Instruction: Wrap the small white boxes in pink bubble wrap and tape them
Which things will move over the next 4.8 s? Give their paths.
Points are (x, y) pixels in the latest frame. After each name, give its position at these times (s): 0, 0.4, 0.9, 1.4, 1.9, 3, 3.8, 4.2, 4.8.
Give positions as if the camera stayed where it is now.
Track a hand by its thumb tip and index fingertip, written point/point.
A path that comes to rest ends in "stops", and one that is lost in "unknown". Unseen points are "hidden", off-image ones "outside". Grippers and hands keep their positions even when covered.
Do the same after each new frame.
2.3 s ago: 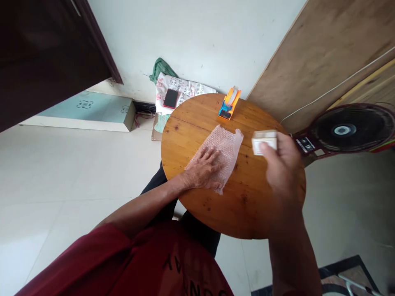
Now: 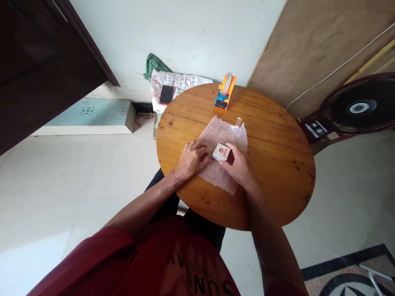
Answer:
pink bubble wrap sheet: (223, 155) (224, 154) (219, 155) (220, 152) (220, 151) (223, 152) (219, 151) (220, 151) (225, 146)
left hand: (207, 156)/(208, 156) (207, 158)/(208, 157) (217, 141)/(218, 143) (217, 141)/(216, 141) (215, 140)/(216, 136) (209, 180)/(213, 172) (204, 176)/(204, 178) (206, 173)/(201, 177) (210, 162)/(210, 164)
right hand: (222, 161)/(224, 143) (242, 153)/(241, 144) (241, 152)/(241, 143) (242, 150)/(235, 140) (239, 148)/(239, 139) (241, 154)/(240, 145) (223, 156)/(224, 144) (223, 157)/(225, 147) (232, 154)/(230, 142)

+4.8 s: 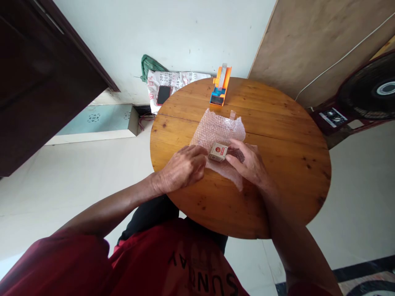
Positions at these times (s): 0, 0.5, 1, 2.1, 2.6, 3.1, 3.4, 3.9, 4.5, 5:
pink bubble wrap sheet: (220, 146) (225, 143) (222, 146) (221, 141) (220, 144) (219, 144) (214, 141) (213, 141) stops
left hand: (203, 165)/(203, 167) (211, 145)/(212, 142) (204, 157)/(205, 159) (217, 144)/(215, 143) (218, 148)/(211, 149) (219, 149)/(210, 148) (218, 149)/(210, 149) (210, 149)/(207, 145) (197, 152)/(191, 150) (196, 152)/(193, 142)
right hand: (228, 155)/(226, 142) (233, 159)/(228, 152) (222, 158)/(226, 141) (231, 150)/(232, 148) (232, 149)/(234, 153) (234, 148)/(238, 142) (228, 157)/(222, 153) (223, 157)/(219, 154) stops

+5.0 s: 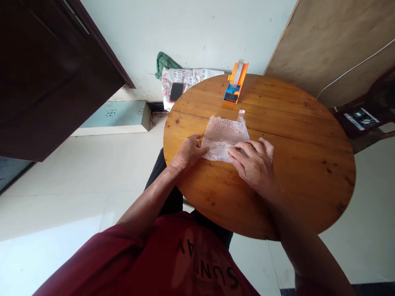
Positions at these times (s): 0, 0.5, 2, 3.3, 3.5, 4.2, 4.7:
pink bubble wrap sheet: (223, 140) (227, 138) (246, 143) (245, 146) (246, 145) (242, 142) (237, 141)
left hand: (207, 148)/(205, 139) (213, 144)/(211, 147) (235, 156)/(234, 158) (236, 156)/(234, 157) (235, 160)/(238, 158) (236, 159)/(240, 156) (239, 160)/(235, 160)
right hand: (233, 156)/(228, 152) (232, 156)/(227, 153) (252, 150)/(246, 150) (256, 142)/(258, 152) (262, 141)/(261, 152) (246, 157)/(248, 162) (243, 151)/(245, 158)

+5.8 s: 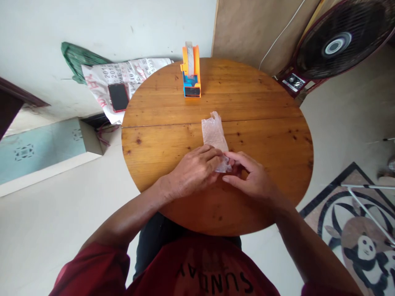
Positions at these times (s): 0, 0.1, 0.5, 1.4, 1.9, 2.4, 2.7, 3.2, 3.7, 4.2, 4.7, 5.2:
left hand: (219, 170)/(226, 164) (218, 167)/(223, 166) (220, 166)/(222, 164) (217, 169)/(226, 168) (219, 166)/(223, 163) (222, 159)/(223, 157) (218, 158)/(221, 156) (221, 158)/(221, 158) stops
right hand: (226, 173)/(222, 155) (229, 166)/(223, 155) (231, 164)/(224, 153) (232, 164)/(225, 148) (228, 168)/(220, 152) (232, 172)/(227, 153) (235, 174)/(224, 164) (228, 140)/(234, 146) (227, 137)/(224, 142) (221, 144)/(218, 147) (231, 131)/(227, 131) (222, 127)/(228, 131)

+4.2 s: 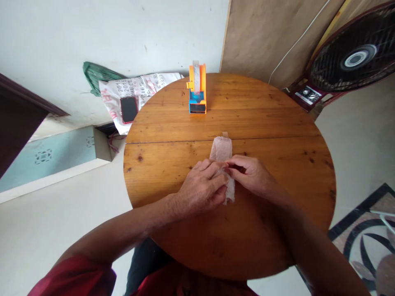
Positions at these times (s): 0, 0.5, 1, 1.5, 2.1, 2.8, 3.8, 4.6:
pink bubble wrap sheet: (223, 167) (223, 166) (225, 167) (225, 165) (224, 166) (224, 165) (226, 178) (222, 193)
left hand: (222, 184)/(224, 184) (223, 185)/(226, 187) (222, 186)/(225, 186) (223, 185)/(226, 186) (223, 184)/(225, 186) (222, 183)/(223, 184) (219, 183)/(215, 177) (213, 188)/(216, 183)
right hand: (225, 168)/(221, 170) (237, 153)/(233, 151) (227, 146)/(233, 152) (230, 149)/(234, 149) (225, 151)/(228, 153) (225, 151)/(227, 152) (230, 183)/(231, 183) (223, 209)/(221, 191)

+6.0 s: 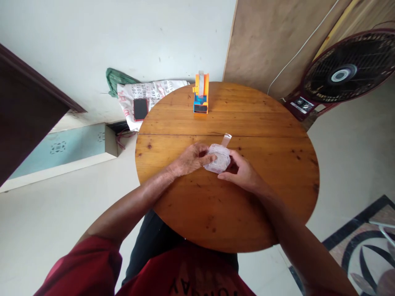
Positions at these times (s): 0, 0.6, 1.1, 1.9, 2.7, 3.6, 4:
pink bubble wrap sheet: (218, 159) (217, 164) (213, 163) (210, 165) (210, 164) (211, 161) (212, 160)
left hand: (221, 156)/(215, 160) (218, 155)/(216, 160) (215, 152)/(213, 155) (214, 158)/(211, 156) (216, 156)/(212, 158) (215, 167)/(219, 155) (216, 168)/(220, 153)
right hand: (218, 173)/(219, 152) (218, 174)/(217, 155) (216, 171)/(226, 155) (211, 177)/(210, 160) (212, 174)/(223, 147) (217, 168)/(223, 144) (218, 168)/(226, 142)

